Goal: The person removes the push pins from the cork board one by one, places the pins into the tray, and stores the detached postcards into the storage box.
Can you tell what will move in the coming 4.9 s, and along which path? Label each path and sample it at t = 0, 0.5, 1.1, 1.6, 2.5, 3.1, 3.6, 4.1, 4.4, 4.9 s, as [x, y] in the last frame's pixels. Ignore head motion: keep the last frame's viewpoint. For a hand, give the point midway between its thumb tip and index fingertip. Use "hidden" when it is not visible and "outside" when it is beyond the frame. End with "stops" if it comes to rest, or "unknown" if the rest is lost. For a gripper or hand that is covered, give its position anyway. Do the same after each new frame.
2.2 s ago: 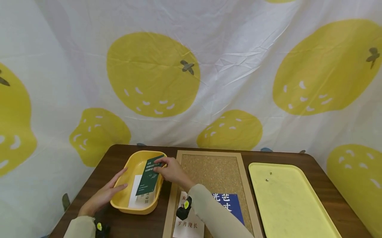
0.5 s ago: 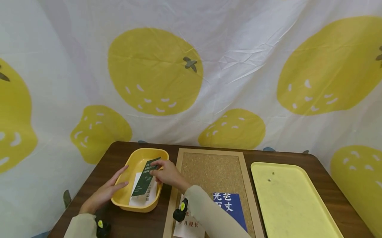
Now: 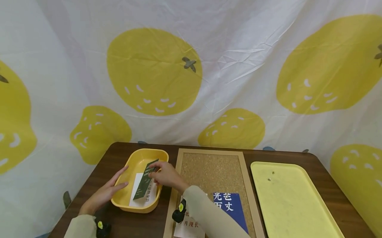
right hand: [153, 169] [153, 169] [153, 169] [154, 169] [163, 166] [173, 171] [184, 178] [190, 183] [194, 188] [196, 192]

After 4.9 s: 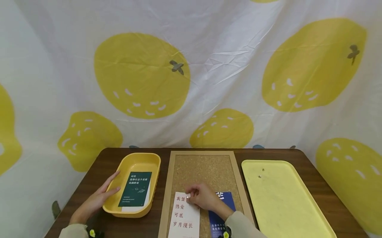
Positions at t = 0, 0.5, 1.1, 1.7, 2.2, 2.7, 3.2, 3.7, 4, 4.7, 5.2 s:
left hand: [127, 175] [127, 176] [127, 174] [136, 173] [157, 181] [175, 197] [185, 214] [191, 222] [192, 226] [194, 226] unknown

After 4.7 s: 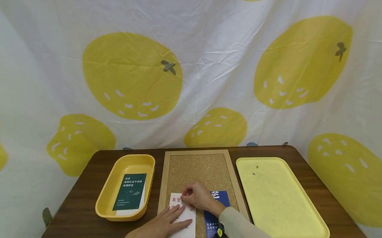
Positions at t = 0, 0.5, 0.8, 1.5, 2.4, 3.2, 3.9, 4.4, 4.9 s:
small metal push pin: hidden hidden [183, 196] [185, 193] [192, 186] [212, 179] [234, 174] [247, 173] [253, 173]
right hand: [185, 194] [185, 193] [185, 193] [187, 187] [195, 181] [214, 176] [235, 171] [245, 169] [251, 171]

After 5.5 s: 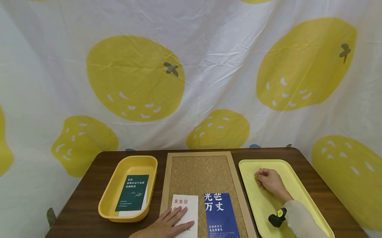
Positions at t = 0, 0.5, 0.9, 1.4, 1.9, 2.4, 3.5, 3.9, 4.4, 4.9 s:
right hand: [254, 173] [254, 173] [254, 173] [254, 173] [245, 167] [228, 171] [201, 191] [198, 194] stops

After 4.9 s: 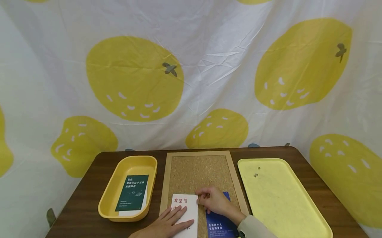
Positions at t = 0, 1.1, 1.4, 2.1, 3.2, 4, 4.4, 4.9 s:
right hand: [197, 193] [196, 193] [195, 193] [193, 193] [192, 201] stops

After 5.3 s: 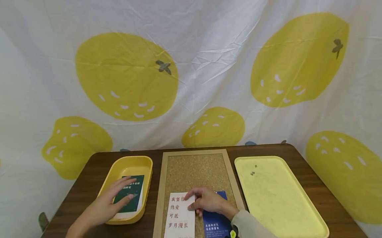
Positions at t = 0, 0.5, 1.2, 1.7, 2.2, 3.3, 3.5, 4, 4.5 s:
left hand: [141, 184] [129, 179] [122, 180] [119, 181] [119, 184] stops

